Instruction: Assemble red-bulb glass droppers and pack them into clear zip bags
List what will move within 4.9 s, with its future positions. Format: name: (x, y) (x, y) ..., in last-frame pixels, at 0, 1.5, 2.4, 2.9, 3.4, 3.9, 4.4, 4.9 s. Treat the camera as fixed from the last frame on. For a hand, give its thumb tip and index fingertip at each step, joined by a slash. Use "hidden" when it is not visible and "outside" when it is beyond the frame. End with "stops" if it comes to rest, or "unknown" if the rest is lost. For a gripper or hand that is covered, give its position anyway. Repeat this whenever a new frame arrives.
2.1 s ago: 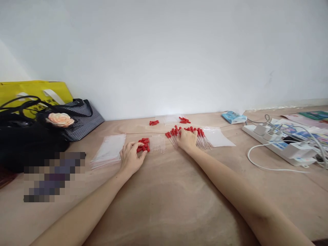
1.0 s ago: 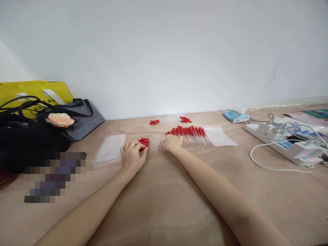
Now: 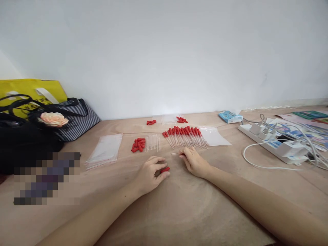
red rubber bulb: (165, 169) (163, 167) (163, 166) (167, 135) (163, 135) (160, 137) stops
clear glass dropper tube: (178, 154) (172, 167) (171, 166) (172, 140) (168, 141) stops
red rubber bulb: hidden hidden hidden hidden hidden (135, 150) (136, 150) (159, 165)
clear glass dropper tube: hidden hidden hidden hidden hidden hidden (171, 143) (178, 157)
left hand: (168, 173)/(169, 168) (167, 168)/(167, 171) (166, 167)/(164, 169) (153, 159)/(152, 152) (151, 157)/(149, 158) (143, 151)/(137, 149) (142, 151)/(140, 151) (160, 166)/(162, 159)
right hand: (182, 156)/(179, 157) (178, 166)/(173, 169) (173, 167)/(173, 168) (173, 139)/(173, 137) (167, 138)/(169, 139) (160, 144)/(163, 146) (171, 145)/(172, 145) (186, 157)/(181, 158)

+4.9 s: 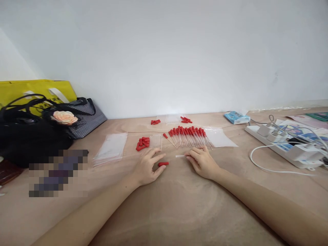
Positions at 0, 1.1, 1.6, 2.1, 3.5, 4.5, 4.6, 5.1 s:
red rubber bulb: (163, 164) (164, 162) (166, 166) (169, 164) (171, 133) hidden hidden hidden
clear glass dropper tube: (182, 156) (175, 164) (175, 165) (174, 165) hidden hidden hidden hidden
red rubber bulb: hidden hidden hidden hidden (142, 147) (140, 148) (139, 148) (149, 153)
left hand: (164, 165)/(166, 158) (168, 163)/(169, 166) (170, 167)/(170, 169) (169, 165)/(171, 167) (146, 148)/(145, 145) (143, 148)/(143, 146) (142, 148)/(142, 147) (153, 153)/(152, 152)
right hand: (190, 157)/(185, 158) (183, 164)/(179, 166) (182, 166)/(178, 168) (177, 164)/(175, 167) (169, 139)/(173, 142) (162, 143)/(164, 144) (162, 144)/(164, 145) (164, 145)/(166, 145)

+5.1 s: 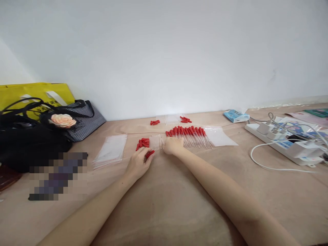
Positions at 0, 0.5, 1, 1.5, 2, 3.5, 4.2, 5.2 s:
red rubber bulb: (150, 154) (162, 163) (161, 160) (167, 162) (168, 167) (169, 130) hidden hidden
clear glass dropper tube: (162, 143) (178, 163) (177, 164) (176, 162) (176, 167) (173, 138) hidden hidden
clear glass dropper tube: hidden hidden hidden hidden hidden hidden (161, 143) (172, 156)
left hand: (153, 154)/(153, 154) (165, 165)/(167, 163) (164, 161)/(166, 162) (168, 163)/(172, 166) (171, 168)/(171, 170) (144, 149)/(138, 141) (146, 148)/(147, 146) (146, 147)/(144, 147)
right hand: (165, 146)/(167, 146) (186, 166)/(188, 165) (179, 163)/(182, 164) (180, 162)/(182, 164) (180, 166)/(180, 170) (174, 140)/(174, 140) (164, 140)/(166, 142) (180, 157)/(183, 158)

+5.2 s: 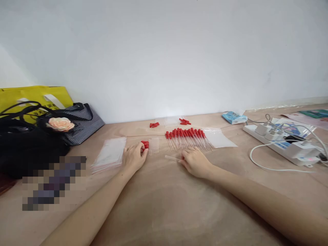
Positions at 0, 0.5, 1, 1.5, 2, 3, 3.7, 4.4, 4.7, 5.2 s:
red rubber bulb: (142, 149) (163, 167) (165, 163) (169, 164) (167, 169) (170, 171) (169, 171) (172, 131) (171, 133) hidden
clear glass dropper tube: (173, 158) (180, 164) (180, 162) (178, 164) (177, 168) (175, 171) (176, 169) (174, 138) hidden hidden
left hand: (146, 149)/(144, 150) (164, 169)/(166, 167) (168, 165)/(169, 165) (170, 166)/(172, 168) (172, 170)/(173, 173) (173, 173)/(173, 175) (170, 171)/(173, 172) (144, 151)/(140, 144) (143, 151)/(140, 144) (145, 143)/(145, 143)
right hand: (180, 160)/(183, 160) (184, 168)/(188, 163) (185, 162)/(187, 164) (183, 166)/(183, 168) (184, 168)/(180, 171) (177, 170)/(177, 174) (181, 168)/(176, 169) (174, 138)/(175, 135) (173, 139)/(174, 139) (160, 142)/(163, 145)

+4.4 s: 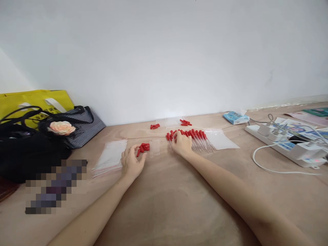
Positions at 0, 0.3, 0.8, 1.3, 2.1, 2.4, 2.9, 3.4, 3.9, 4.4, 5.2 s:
red rubber bulb: hidden hidden (142, 148) (144, 147) (163, 170) (164, 168) (167, 164) (165, 168) (166, 172) (166, 169) (167, 171)
clear glass dropper tube: hidden hidden (159, 147) (160, 147) (180, 165) (179, 166) (177, 162) (175, 169) stops
left hand: (144, 154)/(140, 146) (144, 153)/(141, 147) (145, 145)/(146, 145) (146, 147)/(148, 145) (165, 171)/(168, 166) (166, 168)/(168, 169) (167, 166)/(171, 165) (169, 169)/(170, 172) (171, 173)/(170, 175) (171, 171)/(171, 173) (170, 174)/(170, 173)
right hand: (175, 139)/(175, 137) (174, 141)/(175, 141) (160, 145)/(164, 147) (162, 147)/(163, 150) (188, 166)/(191, 166) (184, 167)/(186, 166) (182, 163)/(183, 166) (181, 169)/(179, 172) (181, 171)/(180, 174) (176, 169)/(177, 172) (179, 170)/(180, 172)

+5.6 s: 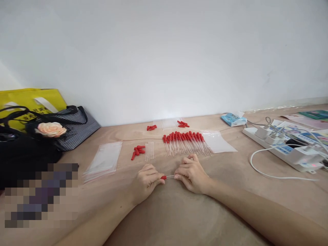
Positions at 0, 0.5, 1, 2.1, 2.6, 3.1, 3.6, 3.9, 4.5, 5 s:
red rubber bulb: (163, 178) (172, 145) (187, 135) hidden hidden hidden hidden hidden hidden hidden
clear glass dropper tube: (171, 176) (180, 152) hidden hidden hidden hidden hidden hidden hidden hidden
red rubber bulb: hidden hidden hidden (138, 148) (155, 176) (158, 166) (160, 168) (159, 172) (162, 177) (160, 158)
clear glass dropper tube: hidden hidden hidden hidden (170, 149) (174, 162) (170, 168) (169, 172) (169, 176) (170, 164)
left hand: (165, 180)/(167, 178) (160, 169)/(158, 156) (160, 172)/(161, 172) (140, 145)/(138, 146) (152, 176)/(152, 175) (160, 169)/(162, 169) (162, 169)/(165, 170) (163, 172)/(164, 175) (166, 178)/(167, 181) (153, 166)/(151, 154)
right hand: (175, 175)/(177, 179) (183, 154)/(183, 157) (188, 140)/(191, 140) unknown

